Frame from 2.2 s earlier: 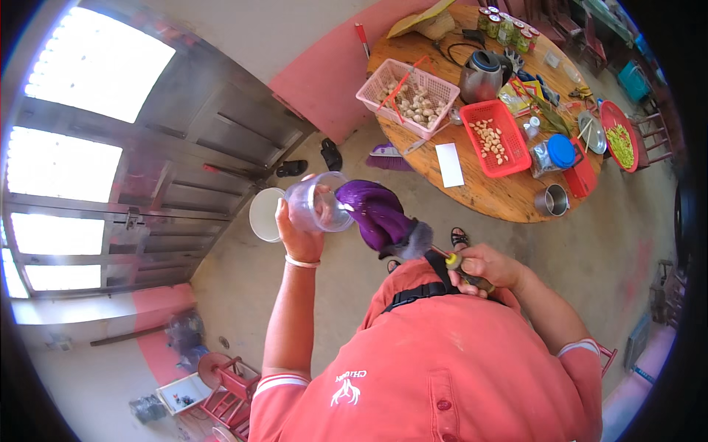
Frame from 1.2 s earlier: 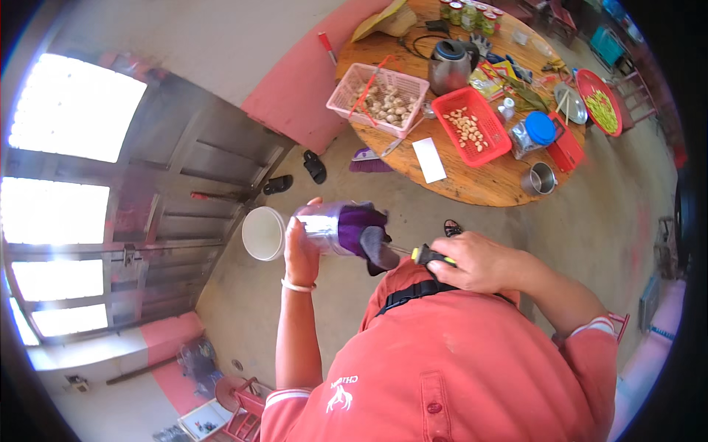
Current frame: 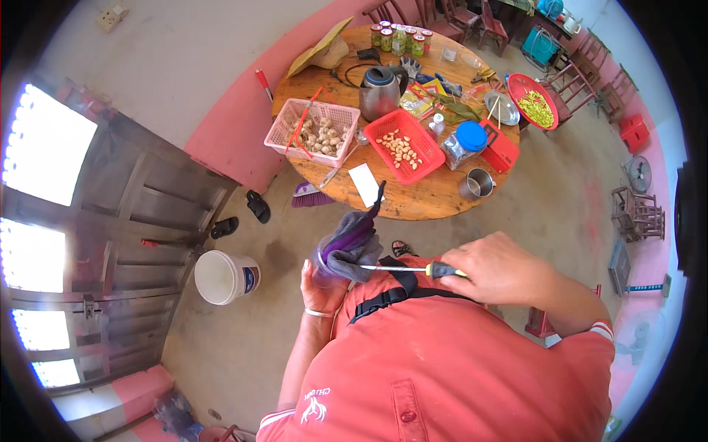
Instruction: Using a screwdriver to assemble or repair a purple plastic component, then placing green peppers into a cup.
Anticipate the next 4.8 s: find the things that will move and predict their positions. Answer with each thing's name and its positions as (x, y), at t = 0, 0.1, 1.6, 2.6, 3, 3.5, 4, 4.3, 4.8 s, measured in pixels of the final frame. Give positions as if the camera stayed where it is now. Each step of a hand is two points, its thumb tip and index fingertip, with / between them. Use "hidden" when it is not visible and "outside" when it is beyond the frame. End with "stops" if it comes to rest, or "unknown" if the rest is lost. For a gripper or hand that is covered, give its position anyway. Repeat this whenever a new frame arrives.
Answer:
clear plastic jar: (330, 265) (327, 260) (328, 285) (320, 271) (308, 263) (292, 268) (238, 298) (271, 287) (291, 284)
purple and gray cloth: (352, 243) (348, 239) (348, 285) (340, 258) (332, 244) (342, 250) (348, 242) (318, 237) (253, 279)
black and yellow screwdriver: (431, 270) (437, 262) (405, 273) (389, 285) (415, 263) (370, 211) (369, 211) (349, 202) (218, 339)
left hand: (307, 259)/(337, 237) (302, 258)/(332, 233) (304, 262)/(324, 276) (298, 266)/(307, 251) (283, 266)/(298, 249) (264, 271)/(276, 245) (212, 300)/(236, 280) (233, 292)/(271, 264) (285, 260)/(315, 239)
right hand: (449, 282)/(462, 272) (453, 276)/(465, 267) (424, 280)/(424, 268) (403, 299)/(401, 299) (432, 274)/(431, 276) (360, 242)/(362, 222) (375, 240)/(372, 232) (348, 246)/(347, 229) (244, 350)/(241, 328)

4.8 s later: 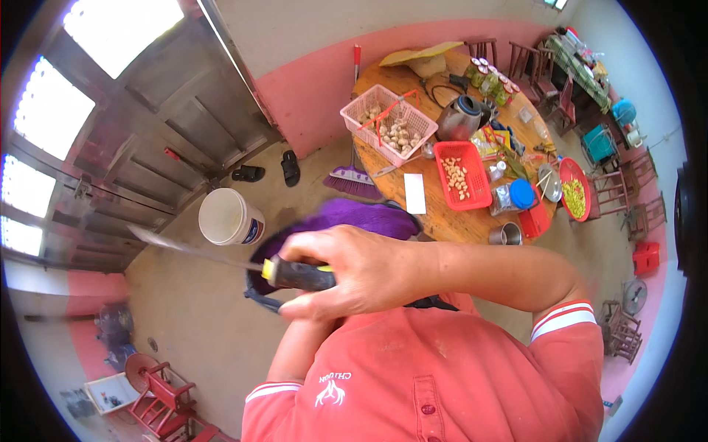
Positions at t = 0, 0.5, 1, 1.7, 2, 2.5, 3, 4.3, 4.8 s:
clear plastic jar: (324, 250) (342, 254) (358, 258) (372, 259) (377, 262) (409, 265) (430, 298) (564, 279) (583, 241)
purple and gray cloth: (348, 221) (357, 238) (374, 227) (395, 256) (389, 265) (421, 268) (442, 303) (546, 297) (567, 264)
black and yellow screwdriver: (271, 271) (442, 254) (427, 240) (441, 261) (459, 265) (481, 267) (486, 328) (579, 307) (597, 264)
left hand: (337, 223)/(371, 217) (331, 231)/(360, 228) (341, 231)/(367, 244) (373, 233)/(385, 254) (381, 241)/(390, 262) (415, 242)/(421, 262) (443, 276)/(438, 294) (572, 264)/(563, 271) (587, 228)/(581, 242)
right hand: (305, 293)/(299, 268) (460, 266)/(455, 241) (447, 248)/(445, 231) (450, 272)/(453, 253) (467, 279)/(471, 266) (488, 277)/(489, 262) (491, 338)/(495, 333) (583, 314)/(578, 318) (600, 270)/(599, 270)

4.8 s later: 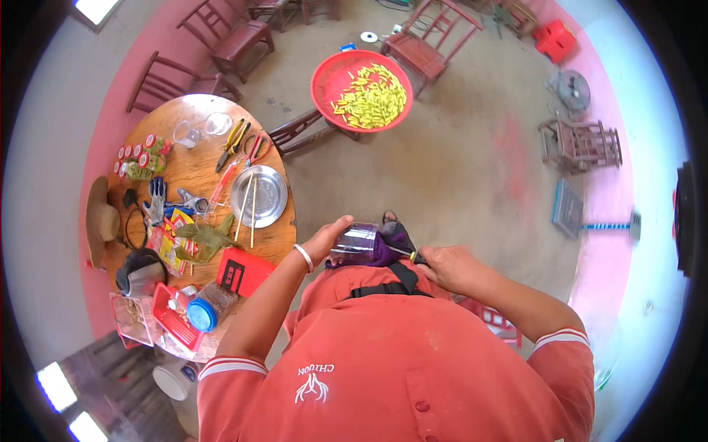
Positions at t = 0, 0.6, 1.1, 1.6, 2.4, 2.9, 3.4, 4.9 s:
clear plastic jar: (355, 244) (346, 169) (349, 142) (301, 170) (306, 170) (267, 78) (251, 219) (335, 198)
purple and gray cloth: (387, 243) (383, 190) (379, 177) (357, 165) (309, 178) stops
black and yellow screwdriver: (414, 256) (422, 135) (405, 110) (392, 96) (344, 93) (278, 147) (231, 149) (219, 175)
left hand: (350, 216)/(357, 240) (332, 162)/(324, 160) (316, 135)/(321, 135) (270, 186)/(275, 174) (273, 199)/(277, 176) (178, 148)/(209, 84) (215, 261)/(216, 227) (305, 206)/(315, 200)
right hand: (421, 268)/(429, 257) (432, 141)/(428, 150) (417, 115)/(412, 124) (403, 102)/(398, 113) (358, 100)/(362, 107) (342, 130)/(343, 135) (253, 151)/(239, 145) (351, 194)/(333, 199)

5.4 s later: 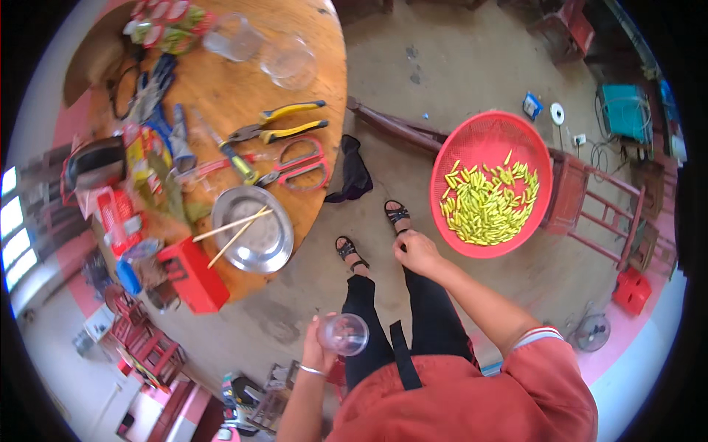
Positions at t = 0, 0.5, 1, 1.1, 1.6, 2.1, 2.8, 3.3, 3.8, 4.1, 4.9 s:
clear plastic jar: (344, 334) (345, 280) (350, 329) (351, 345) (318, 397) (287, 427) (238, 420) (218, 411) (199, 414) (155, 392) (160, 398)
purple and gray cloth: (353, 172) (356, 170) (351, 201) (378, 249) (347, 349) (254, 420) (227, 384) (186, 372) (144, 361) (115, 335) (122, 342)
black and yellow screwdriver: (227, 150) (227, 150) (227, 150) (227, 150) (227, 150) (227, 150) (227, 150) (227, 150) (244, 144) (242, 156) (221, 305)
left hand: (315, 316)/(332, 312) (323, 260)/(348, 262) (331, 306)/(352, 306) (328, 325)/(349, 325) (298, 393)/(312, 383) (266, 418)/(263, 419) (211, 417)/(211, 395) (191, 406)/(195, 381) (168, 407)/(173, 379) (122, 380)/(123, 350) (130, 388)/(121, 349)
right hand: (394, 249)/(396, 247) (355, 194)/(355, 189) (362, 226)/(367, 220) (381, 288)/(383, 281) (356, 356)/(358, 349) (311, 430)/(307, 420) (205, 404)/(207, 389) (206, 217)/(228, 204) (256, 173)/(276, 148) (271, 178)/(282, 164) (253, 320)/(257, 297)

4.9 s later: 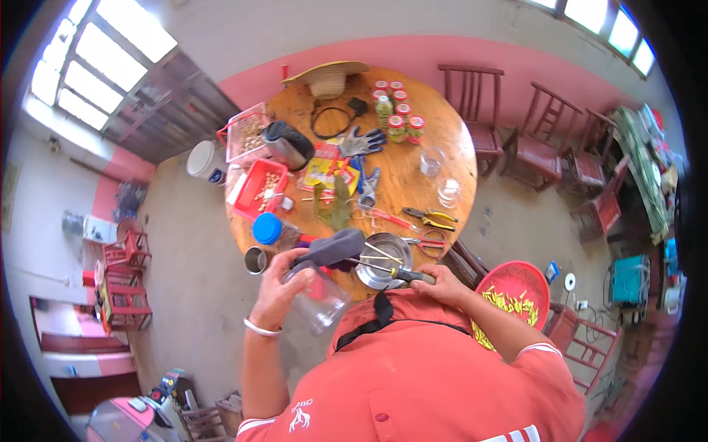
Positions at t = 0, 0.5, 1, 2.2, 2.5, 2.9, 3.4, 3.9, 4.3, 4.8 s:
clear plastic jar: (319, 299) (279, 274) (329, 281) (344, 303) (306, 289) (304, 309) (313, 311) (325, 307) (344, 293) (347, 293)
purple and gray cloth: (331, 250) (323, 247) (360, 262) (370, 290) (350, 290) (351, 254) (350, 189) (362, 195) stops
black and yellow screwdriver: (396, 273) (386, 269) (392, 268) (396, 297) (401, 312) (405, 285) (382, 202) (390, 214) (392, 223) (392, 223)
left hand: (313, 276)/(309, 254) (243, 262)/(269, 252) (303, 258)/(330, 262) (322, 284)/(344, 291) (277, 282)/(299, 275) (257, 302)/(284, 275) (274, 301)/(307, 275) (285, 298)/(316, 278) (313, 294)/(321, 266) (314, 288)/(323, 264)
right hand: (411, 286)/(409, 281) (413, 280)/(407, 265) (409, 280)/(400, 260) (420, 303)/(419, 289) (424, 328)/(416, 323) (414, 314)/(418, 311) (383, 222)/(391, 226) (390, 220)/(397, 211) (341, 285)/(347, 262) (356, 286)/(366, 274)

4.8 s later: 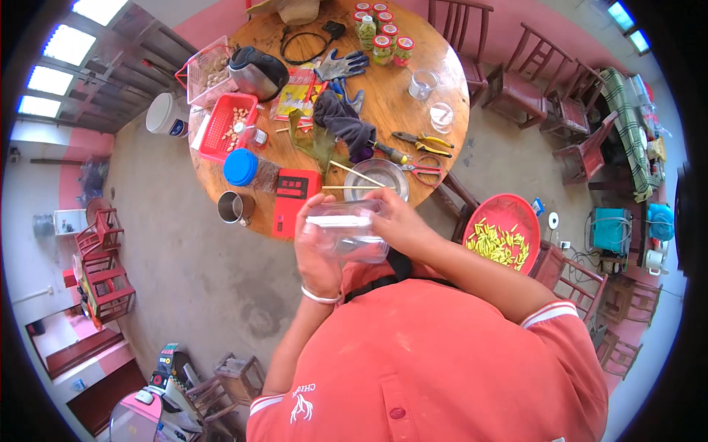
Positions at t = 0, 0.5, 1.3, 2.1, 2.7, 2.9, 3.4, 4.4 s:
clear plastic jar: (348, 231) (315, 234) (319, 270) (369, 212) (375, 133) (381, 127) (399, 109) (399, 109)
purple and gray cloth: (344, 122) (344, 122) (344, 122) (344, 122) (344, 122) (344, 122) (344, 122) (315, 100)
small clear plastic jar: (423, 85) (423, 85) (423, 85) (423, 85) (423, 85) (415, 91) (372, 142) (312, 180)
left hand: (313, 229)/(319, 197) (274, 236)/(293, 206) (277, 267)/(284, 241) (349, 196)/(363, 191) (433, 101)/(420, 70) (420, 104)/(407, 75) (370, 133)/(356, 135) (322, 198)/(300, 169)
right hand: (361, 222)/(368, 206) (346, 278)/(320, 248) (324, 289)/(297, 280) (376, 230)/(379, 171) (394, 138)/(397, 115) (420, 146)/(422, 125) (390, 130)/(376, 136) (347, 104)/(336, 87)

